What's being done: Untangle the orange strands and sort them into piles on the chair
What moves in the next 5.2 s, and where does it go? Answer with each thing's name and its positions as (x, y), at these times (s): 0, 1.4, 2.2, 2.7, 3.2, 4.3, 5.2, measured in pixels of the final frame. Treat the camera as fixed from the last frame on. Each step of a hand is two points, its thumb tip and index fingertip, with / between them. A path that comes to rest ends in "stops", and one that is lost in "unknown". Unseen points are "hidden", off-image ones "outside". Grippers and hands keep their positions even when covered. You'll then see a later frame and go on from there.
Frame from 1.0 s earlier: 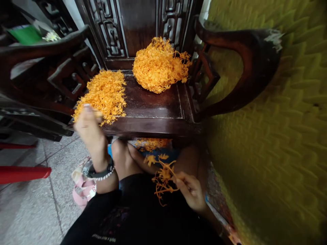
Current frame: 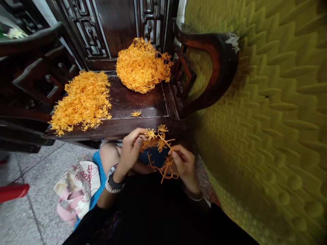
thin orange branching strand: (163, 151) (177, 167) (156, 154) (153, 155) (155, 170) (147, 171) (114, 177)
left hand: (142, 135)/(149, 136) (145, 118)/(146, 115) (151, 139)/(151, 148) (148, 143)/(149, 153) (147, 147)/(141, 159) (115, 150)/(120, 154) (86, 167)/(93, 170)
right hand: (172, 151)/(169, 156) (182, 149)/(173, 151) (161, 159)/(154, 153) (154, 142)/(151, 145) (154, 153)/(159, 166) (155, 156)/(165, 171) (155, 113)/(153, 109)

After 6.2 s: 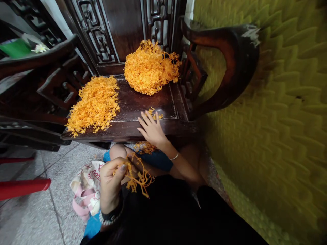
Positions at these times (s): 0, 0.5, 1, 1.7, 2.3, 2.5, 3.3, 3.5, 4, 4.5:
thin orange branching strand: (138, 171) (146, 166) (140, 180) (161, 199) (165, 188) (162, 178) (158, 167) (159, 172) (169, 179) (165, 163)
right hand: (137, 128)/(135, 119) (145, 165)/(146, 166) (147, 178)/(159, 189) (168, 160)/(153, 171) (159, 161)/(154, 162) (167, 166)/(157, 161) (155, 163)/(156, 171) (154, 164)/(160, 175) (172, 159)/(175, 176) (166, 156)/(168, 164)

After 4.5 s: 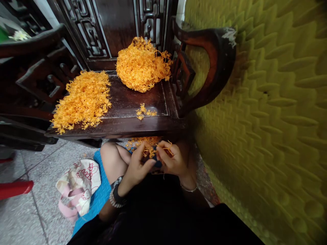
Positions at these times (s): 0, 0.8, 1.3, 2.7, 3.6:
thin orange branching strand: (156, 155) (162, 162) (170, 157) (163, 149) (173, 144)
left hand: (153, 153)/(153, 156) (135, 127)/(137, 142) (143, 108)/(143, 106) (154, 143)/(154, 157) (150, 120)/(151, 114)
right hand: (157, 148)/(158, 156) (174, 143)/(172, 154) (175, 138)/(171, 147) (174, 134)/(170, 149) (202, 127)/(196, 138)

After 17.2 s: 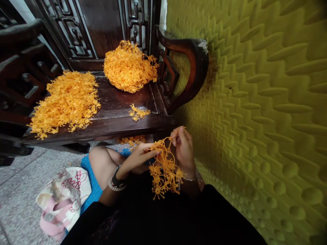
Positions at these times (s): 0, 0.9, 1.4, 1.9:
bushy orange branching strand: (165, 169) (126, 176) (119, 179) (157, 146)
right hand: (182, 126)/(175, 139) (171, 130)/(161, 140) (165, 159)/(146, 161) (206, 151)/(167, 155)

